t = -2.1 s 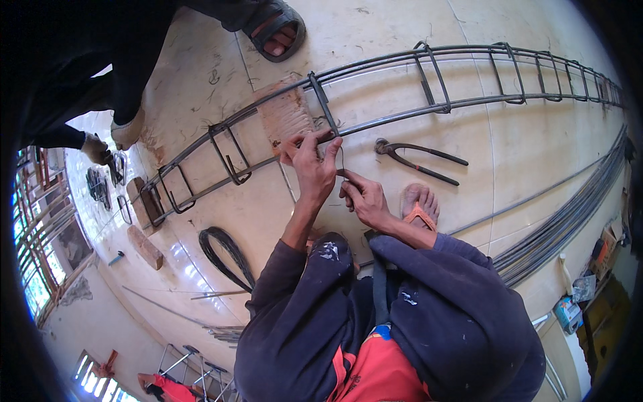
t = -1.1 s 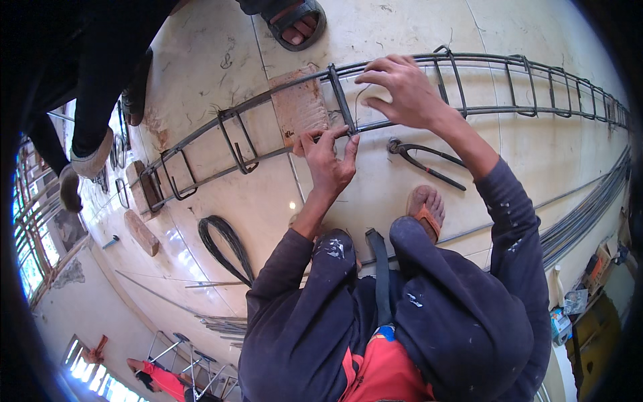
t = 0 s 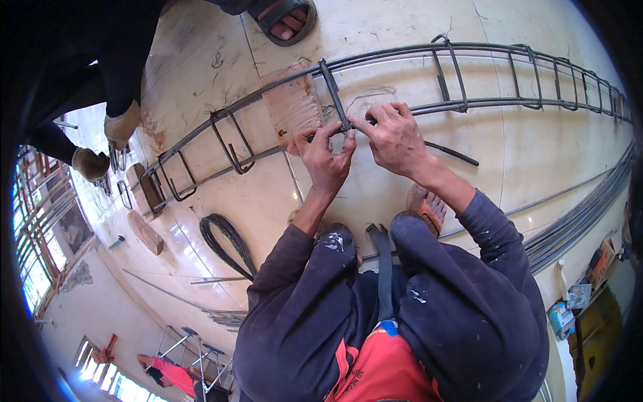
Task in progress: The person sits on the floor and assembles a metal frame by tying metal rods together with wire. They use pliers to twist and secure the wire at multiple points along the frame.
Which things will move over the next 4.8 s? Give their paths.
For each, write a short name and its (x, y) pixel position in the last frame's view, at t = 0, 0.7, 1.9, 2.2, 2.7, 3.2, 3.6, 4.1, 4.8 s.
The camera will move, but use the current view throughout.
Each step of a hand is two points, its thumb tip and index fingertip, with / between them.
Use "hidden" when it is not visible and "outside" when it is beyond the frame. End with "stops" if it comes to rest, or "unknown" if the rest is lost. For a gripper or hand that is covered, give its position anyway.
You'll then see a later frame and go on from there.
short piece of thin tie wire: (360, 98) (355, 97) (358, 140) (362, 136) (362, 141) (376, 153) (369, 155) (358, 133) (348, 130)
left hand: (354, 135)/(340, 125) (352, 135)/(337, 125) (355, 140)/(345, 130) (359, 135)/(351, 124) (369, 139)/(357, 125) (364, 140)/(357, 124) (352, 140)/(352, 134) (350, 133)/(351, 128) (328, 138)/(329, 130)
right hand: (375, 134)/(352, 116) (358, 142)/(349, 103) (366, 158)/(363, 143) (371, 158)/(370, 146) (364, 170)/(366, 155) (369, 131)/(366, 123) (370, 131)/(370, 127) (359, 140)/(364, 139) (365, 126)/(356, 136)

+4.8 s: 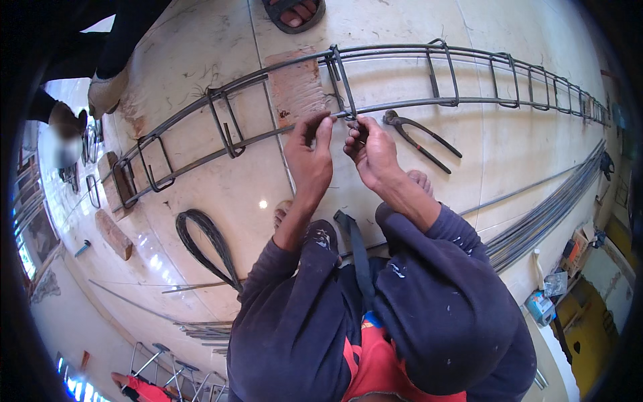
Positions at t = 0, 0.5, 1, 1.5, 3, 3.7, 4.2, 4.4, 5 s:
black metal pliers: (419, 137) (412, 134) (418, 136) (419, 139) (394, 155) (388, 158) (409, 151) (417, 137) (413, 157)
short piece of thin tie wire: (348, 119) (371, 124) (374, 123) (378, 119) (367, 130) (363, 135) (362, 119) (365, 115) (365, 115)
left hand: (331, 123)/(332, 115) (335, 130)/(355, 122) (350, 125)/(374, 112) (358, 122)/(377, 112) (376, 155)/(369, 127) (365, 158)/(366, 137) (391, 122)/(409, 136) (395, 105)/(412, 114) (408, 105)/(399, 125)
right hand: (362, 116)/(353, 126) (417, 142)/(416, 133) (432, 159)/(439, 138) (426, 166)/(427, 159) (413, 180)/(411, 172) (398, 187)/(387, 179) (425, 167)/(413, 162) (436, 152)/(429, 150) (427, 176)/(422, 169)

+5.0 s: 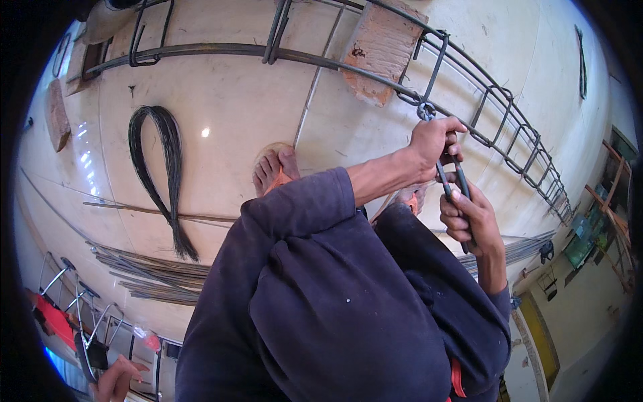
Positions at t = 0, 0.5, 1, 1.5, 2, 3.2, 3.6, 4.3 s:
black metal pliers: (448, 169) (445, 169) (433, 163) (420, 166) (411, 155) (399, 161) (384, 166) (408, 123)
short piece of thin tie wire: (424, 106) (426, 113) (424, 110) (421, 109) (420, 109) (408, 179) (444, 148) (437, 144)
left hand: (464, 124)/(447, 134) (445, 133)/(435, 154) (433, 139)/(416, 157) (442, 136)/(431, 137) (431, 134)/(420, 146) (405, 141)/(399, 136) (404, 156)/(393, 151) (397, 151)/(383, 148)
right hand: (456, 193)/(446, 182) (452, 200)/(444, 191) (435, 192)/(428, 188) (411, 188)/(407, 178) (394, 175)/(409, 157) (394, 191)/(394, 164) (399, 182)/(395, 163) (422, 139)/(427, 135)

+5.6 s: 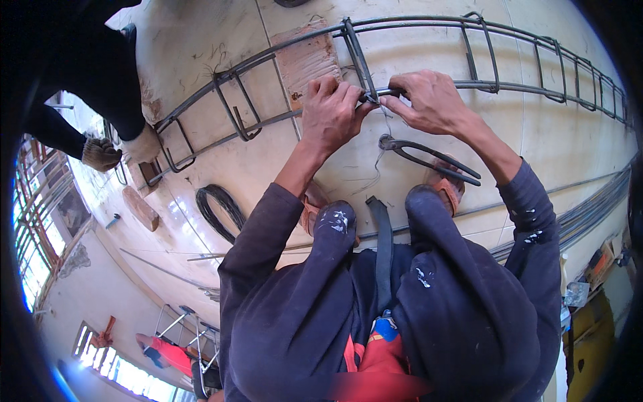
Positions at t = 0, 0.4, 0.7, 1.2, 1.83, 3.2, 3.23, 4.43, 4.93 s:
black metal pliers: (424, 158) (424, 158) (424, 158) (424, 158) (424, 158) (424, 158) (424, 158) (426, 154) (484, 143)
short piece of thin tie wire: (382, 153) (382, 153) (382, 153) (382, 153) (382, 153) (380, 131) (380, 134) (399, 126) (399, 126)
left hand: (372, 108)/(358, 98) (374, 108)/(360, 90) (375, 109)/(356, 96) (360, 118)/(353, 91) (366, 117)/(341, 104) (378, 112)/(355, 106) (378, 112)/(355, 107) (384, 107)/(371, 93) (392, 105)/(373, 94)
right hand: (386, 100)/(398, 94) (386, 104)/(401, 95) (386, 101)/(402, 95) (383, 100)/(401, 94) (376, 102)/(395, 98) (389, 143)/(388, 116) (388, 144)/(388, 117) (444, 183)/(450, 154) (476, 183)/(469, 170)

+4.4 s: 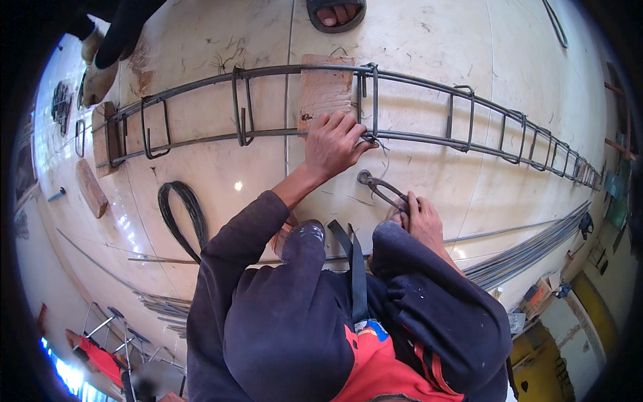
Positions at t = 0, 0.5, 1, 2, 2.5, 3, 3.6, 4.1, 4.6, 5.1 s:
black metal pliers: (387, 192) (442, 188) (441, 163) (417, 161) (390, 167) (380, 178) (387, 188) (391, 188) (390, 190) (382, 178)
short piece of thin tie wire: (387, 161) (387, 161) (387, 161) (382, 179) (361, 174) (351, 166) (417, 168) (417, 166) (381, 138) (381, 140)
left hand: (367, 146)/(361, 132) (376, 146)/(363, 133) (379, 143)/(369, 130) (375, 142)/(365, 129) (366, 144)/(365, 128) (333, 173)/(333, 169) (397, 146)/(403, 163) (397, 143)/(409, 156) (403, 160)/(394, 166) (394, 160)/(387, 172)
right hand: (400, 219)/(409, 194) (434, 220)/(427, 209) (454, 185)/(446, 162) (422, 186)/(422, 183) (393, 187)/(391, 182) (375, 199)/(367, 206) (387, 199)/(382, 217) (395, 199)/(400, 222) (382, 215)/(380, 227) (368, 207)/(369, 198)

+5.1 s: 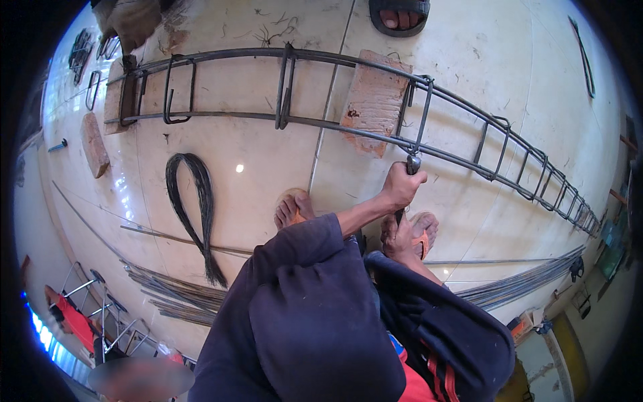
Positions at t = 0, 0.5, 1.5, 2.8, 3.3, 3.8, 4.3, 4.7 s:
black metal pliers: (406, 189) (413, 195) (417, 207) (433, 200) (435, 204) (437, 202) (429, 192) (423, 190)
left hand: (423, 174)/(413, 184) (428, 174)/(419, 185) (445, 177)/(432, 184) (449, 182)/(429, 192) (447, 165)/(441, 179) (449, 180)/(436, 188) (440, 178)/(432, 181) (432, 179)/(424, 176)
right hand: (387, 215)/(388, 206) (400, 216)/(393, 222) (418, 220)/(407, 233) (443, 217)/(429, 232) (432, 233)/(427, 216) (441, 229)/(441, 207) (420, 223)/(419, 204) (413, 213)/(412, 200)

